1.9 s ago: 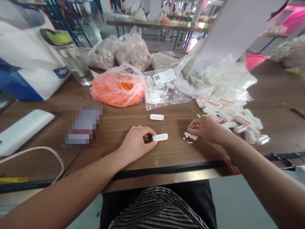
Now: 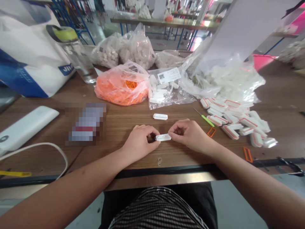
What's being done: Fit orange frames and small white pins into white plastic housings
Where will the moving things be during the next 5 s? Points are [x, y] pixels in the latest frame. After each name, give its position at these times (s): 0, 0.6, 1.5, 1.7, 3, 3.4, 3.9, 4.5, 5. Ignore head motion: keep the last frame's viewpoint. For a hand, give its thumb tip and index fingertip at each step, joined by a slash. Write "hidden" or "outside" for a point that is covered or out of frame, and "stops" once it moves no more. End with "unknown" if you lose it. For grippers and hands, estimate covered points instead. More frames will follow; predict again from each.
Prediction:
right hand: [171, 135]/[171, 138] [172, 135]/[169, 138] [200, 133]/[199, 136] [203, 131]/[198, 134] [202, 129]/[196, 131] [202, 129]/[198, 131] [201, 129]/[197, 130] [201, 129]/[200, 134] [193, 128]/[193, 131]

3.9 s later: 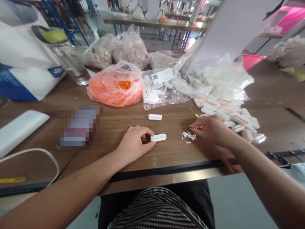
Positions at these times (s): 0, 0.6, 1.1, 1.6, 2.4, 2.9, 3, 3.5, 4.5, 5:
right hand: [195, 128]/[191, 130] [195, 128]/[194, 133] [187, 127]/[187, 130] [165, 134]/[165, 138] [175, 132]/[171, 134] [199, 132]/[198, 136] [199, 131]/[197, 135] [199, 132]/[199, 137] [162, 137]/[163, 140] [164, 137]/[163, 140]

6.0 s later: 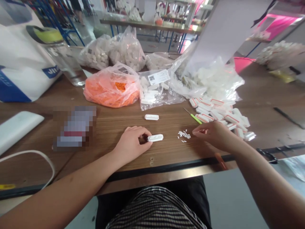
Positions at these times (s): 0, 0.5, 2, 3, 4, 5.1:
right hand: [195, 132]/[195, 136] [189, 130]/[188, 133] [177, 133]/[174, 137] [191, 133]/[190, 134] [162, 136]/[162, 140] [186, 132]/[186, 135]

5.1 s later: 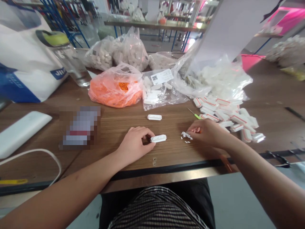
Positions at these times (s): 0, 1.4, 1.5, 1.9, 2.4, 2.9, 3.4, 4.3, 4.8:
right hand: [190, 133]/[190, 136] [187, 133]/[189, 136] [188, 132]/[189, 135] [169, 137]/[169, 141] [166, 136]/[167, 141] [169, 137]/[167, 139] [192, 132]/[191, 135] [166, 137]/[167, 140] [165, 137]/[166, 140]

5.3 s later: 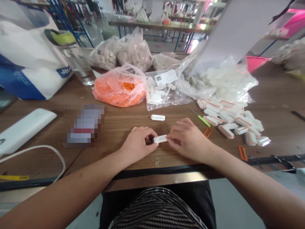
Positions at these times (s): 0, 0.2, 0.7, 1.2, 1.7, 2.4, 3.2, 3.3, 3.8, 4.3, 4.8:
right hand: [170, 137]/[170, 143] [169, 140]/[171, 146] [196, 130]/[196, 134] [189, 130]/[190, 134] [190, 131]/[189, 135] [169, 136]/[170, 141] [171, 142]/[165, 139] [172, 142]/[165, 138] [175, 139]/[169, 138] [180, 132]/[174, 132] [199, 118]/[192, 116]

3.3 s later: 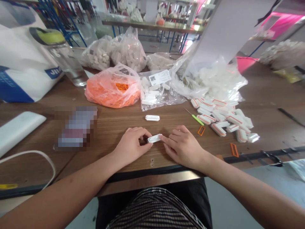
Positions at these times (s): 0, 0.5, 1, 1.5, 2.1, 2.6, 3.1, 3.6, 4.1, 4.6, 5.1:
green-handled pick tool: [194, 116] [194, 116] [194, 116] [190, 115] [186, 113] [176, 110] [175, 115] [169, 126] [166, 128] [166, 127] [163, 133]
right hand: [166, 142]/[159, 139] [169, 140]/[163, 139] [174, 132]/[169, 132] [192, 117]/[187, 115] [181, 115]/[180, 116] [171, 109]/[170, 112] [170, 109]/[170, 117] [163, 117]/[163, 130] [161, 119]/[162, 132] [162, 118]/[162, 131] [159, 126]/[162, 140]

